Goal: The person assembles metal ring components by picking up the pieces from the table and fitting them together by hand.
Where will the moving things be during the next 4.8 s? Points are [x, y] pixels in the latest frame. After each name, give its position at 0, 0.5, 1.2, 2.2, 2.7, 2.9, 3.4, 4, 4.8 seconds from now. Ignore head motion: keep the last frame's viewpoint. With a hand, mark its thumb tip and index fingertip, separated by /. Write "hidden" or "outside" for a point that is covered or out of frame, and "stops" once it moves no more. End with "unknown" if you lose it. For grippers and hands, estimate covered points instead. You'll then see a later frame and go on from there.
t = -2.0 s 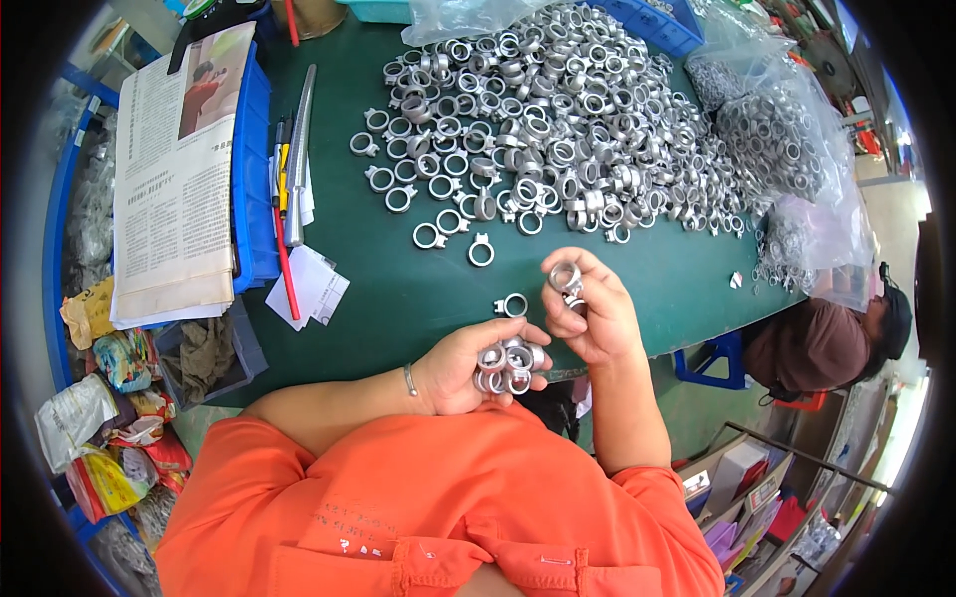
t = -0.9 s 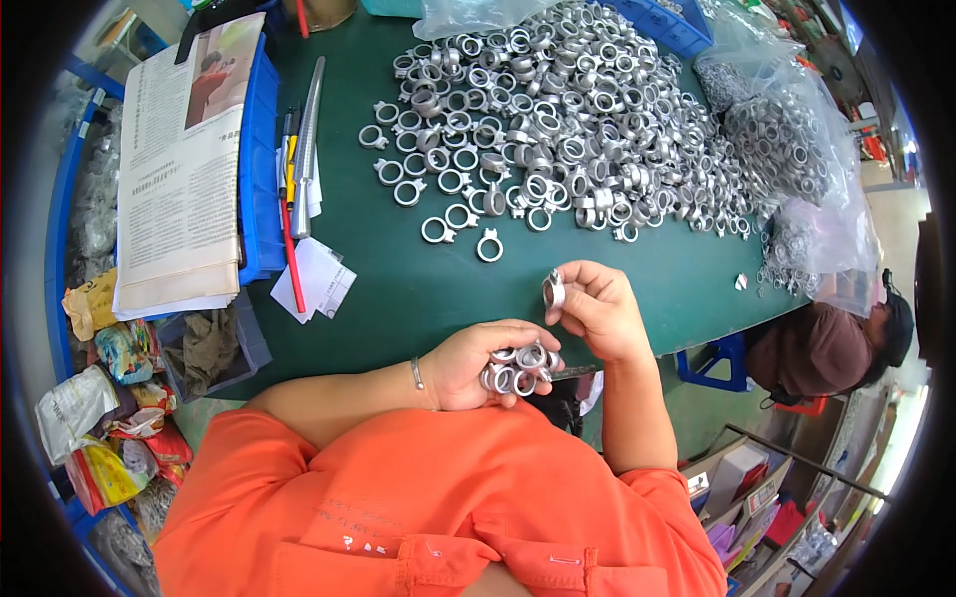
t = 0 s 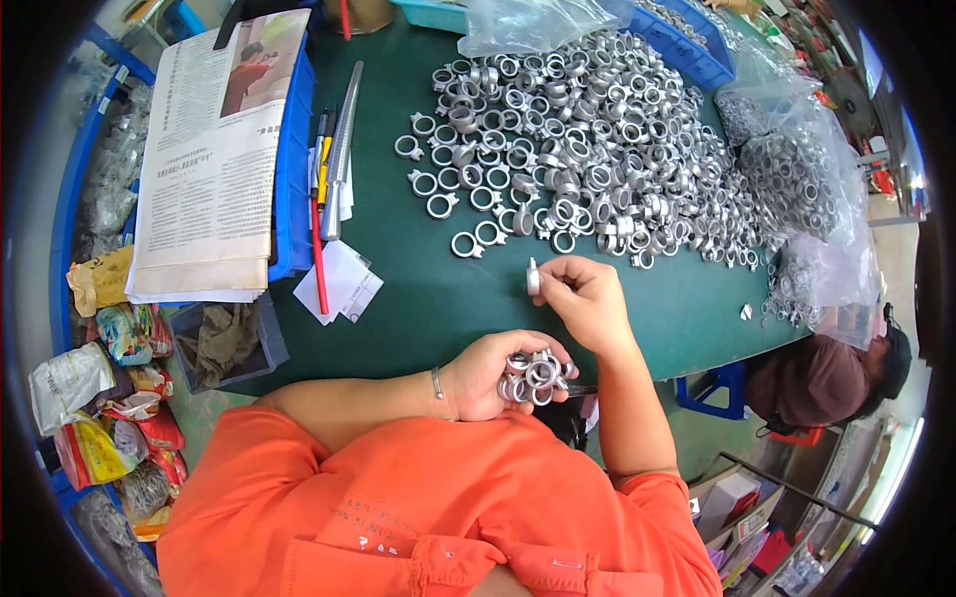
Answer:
handful of silver rings: [533, 378] [531, 373] [578, 339] hidden hidden hidden hidden hidden hidden
silver metal ring: [533, 279] [566, 309] hidden hidden hidden hidden hidden hidden hidden
cluster of silver rings: hidden hidden hidden [455, 203] [550, 228] [580, 272] [563, 280] stops
silver metal ring: hidden hidden hidden hidden hidden hidden [592, 311] [634, 353] hidden
silver metal ring: hidden hidden hidden hidden hidden hidden hidden [661, 335] [646, 351]
left hand: [539, 337]/[564, 359] [532, 311]/[562, 352] [582, 357]/[609, 323] [460, 197]/[450, 159] [546, 248]/[538, 222] [566, 277]/[563, 248] [555, 303]/[568, 295] [571, 332]/[582, 343] [587, 345]/[599, 323]
right hand: [539, 278]/[536, 283] [570, 303]/[571, 295] [606, 295]/[574, 270] [702, 383]/[711, 376] [530, 294]/[548, 246] [557, 335]/[572, 290] [594, 329]/[606, 320] [618, 362]/[606, 352] [632, 367]/[665, 335]

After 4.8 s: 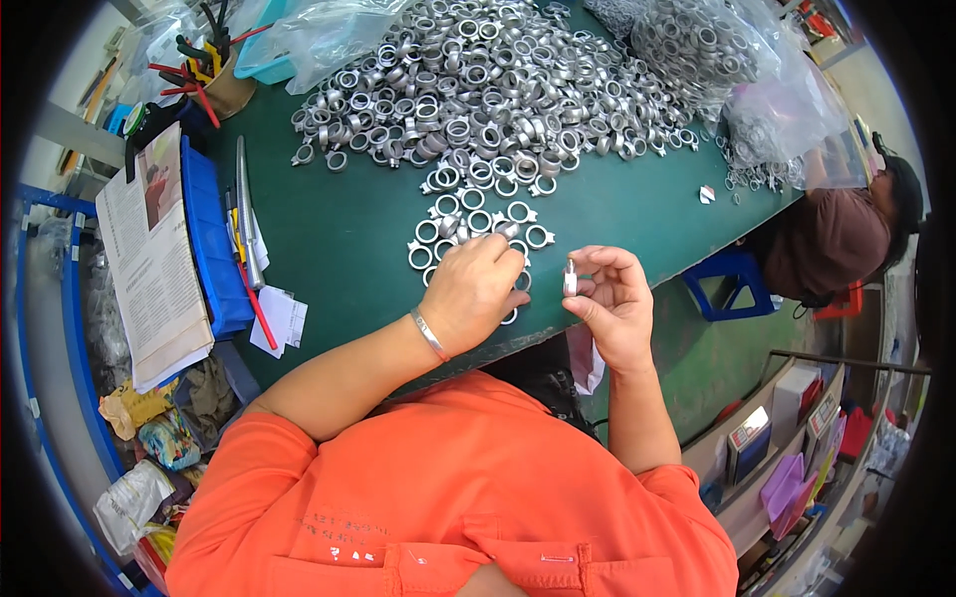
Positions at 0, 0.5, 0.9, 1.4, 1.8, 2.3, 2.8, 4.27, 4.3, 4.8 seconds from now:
silver metal ring: [571, 279] [580, 260] hidden hidden hidden hidden hidden hidden hidden hidden
silver metal ring: hidden [474, 281] [475, 322] [479, 334] [479, 334] [479, 333] hidden hidden hidden hidden
silver metal ring: [538, 236] [538, 236] [548, 250] [576, 274] [565, 279] [550, 287] hidden hidden hidden hidden
silver metal ring: [508, 230] [508, 230] [508, 230] [508, 230] [517, 237] [543, 258] hidden hidden hidden hidden
silver metal ring: hidden [521, 213] [521, 213] [521, 213] [521, 213] [521, 213] [521, 213] [531, 233] [529, 236] [542, 250]
left hand: [520, 296]/[517, 269] [476, 280]/[484, 266] [480, 315]/[494, 302] [484, 324]/[498, 312] [490, 321]/[501, 311] [483, 309]/[502, 310] [487, 293]/[504, 324] [482, 296]/[499, 320] stops
right hand: [568, 301]/[590, 255] [564, 258]/[564, 241] [550, 268]/[565, 264] [593, 253]/[568, 240] [516, 245]/[519, 228] [547, 251]/[523, 250] [522, 261]/[532, 253] [538, 244]/[549, 236] [538, 247]/[550, 239] [565, 260]/[575, 237]

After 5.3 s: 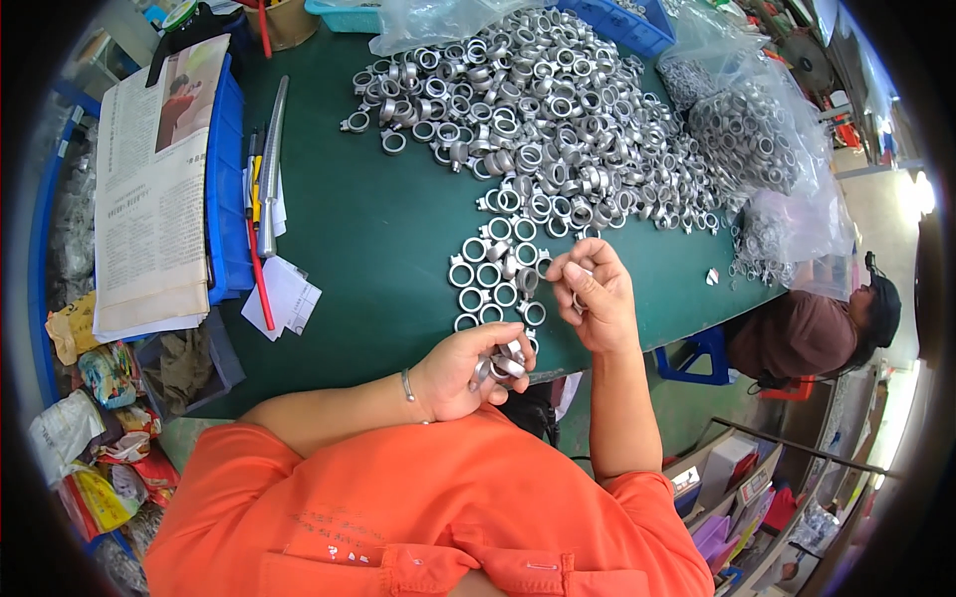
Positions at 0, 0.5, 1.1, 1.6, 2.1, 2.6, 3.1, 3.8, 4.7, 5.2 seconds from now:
silver metal ring: [545, 267] [545, 265] [568, 299] [583, 314] [596, 327] hidden hidden hidden hidden hidden
silver metal ring: [526, 281] [526, 281] [526, 281] [528, 278] [580, 291] hidden hidden hidden hidden hidden
silver metal ring: [533, 313] [533, 313] [533, 313] [533, 313] [533, 313] [533, 313] [569, 319] [573, 317] hidden hidden
left hand: [512, 325]/[523, 353] [509, 322]/[523, 352] [511, 325]/[526, 344] [514, 345]/[524, 348] [508, 344]/[521, 351] [505, 323]/[519, 337] [506, 331]/[521, 345] [519, 352]/[533, 357] [513, 331]/[531, 354] [515, 334]/[536, 351]
right hand: [574, 262]/[577, 254] [554, 265]/[563, 265] [569, 296]/[572, 288] [525, 292]/[539, 271] [603, 289]/[570, 274] [546, 306]/[547, 295] [568, 318]/[562, 307] [548, 301]/[543, 295] [551, 284]/[535, 279] [544, 252]/[548, 242]

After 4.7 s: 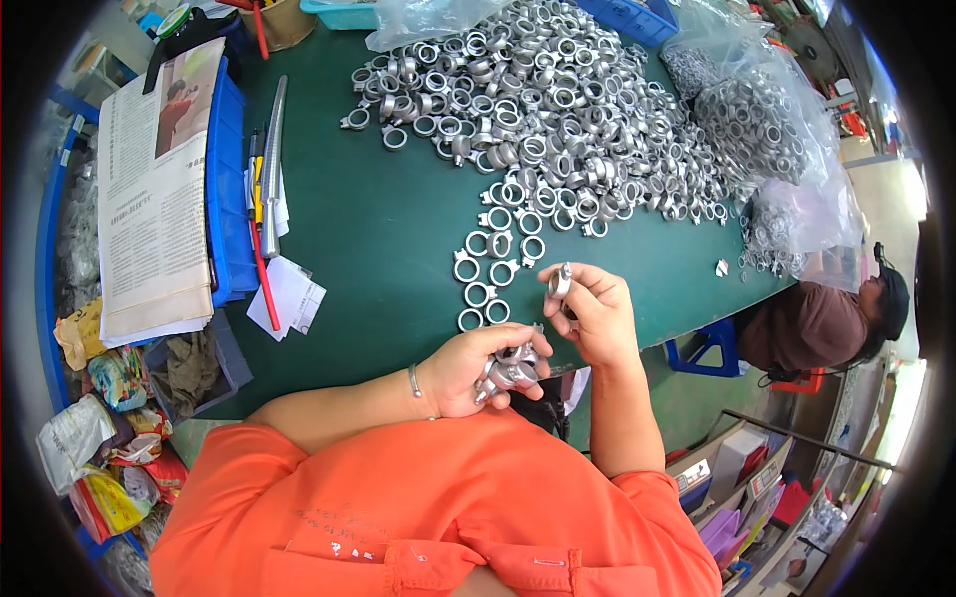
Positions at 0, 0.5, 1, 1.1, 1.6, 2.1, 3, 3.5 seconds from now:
handful of silver rings: [508, 372] [511, 370] [511, 369] [512, 369] [512, 367] [495, 350] [489, 333] [493, 330]
silver metal ring: [560, 282] [571, 293] [582, 305] [589, 310] [576, 324] [562, 339] [575, 329] [577, 328]
silver metal ring: [532, 248] [536, 249] [566, 276] [575, 281] [543, 339] [527, 325] [538, 326] [540, 327]
left hand: [523, 327]/[541, 350] [525, 331]/[546, 348] [522, 325]/[548, 347] [521, 322]/[549, 348] [514, 311]/[546, 338] [504, 300]/[516, 302] [519, 320]/[516, 312] [523, 320]/[518, 304]
right hand: [561, 279]/[544, 275] [553, 247]/[557, 237] [564, 269]/[553, 274] [577, 276]/[560, 283] [549, 324]/[541, 328] [520, 339]/[535, 310] [551, 327]/[547, 315] [552, 326]/[549, 316]

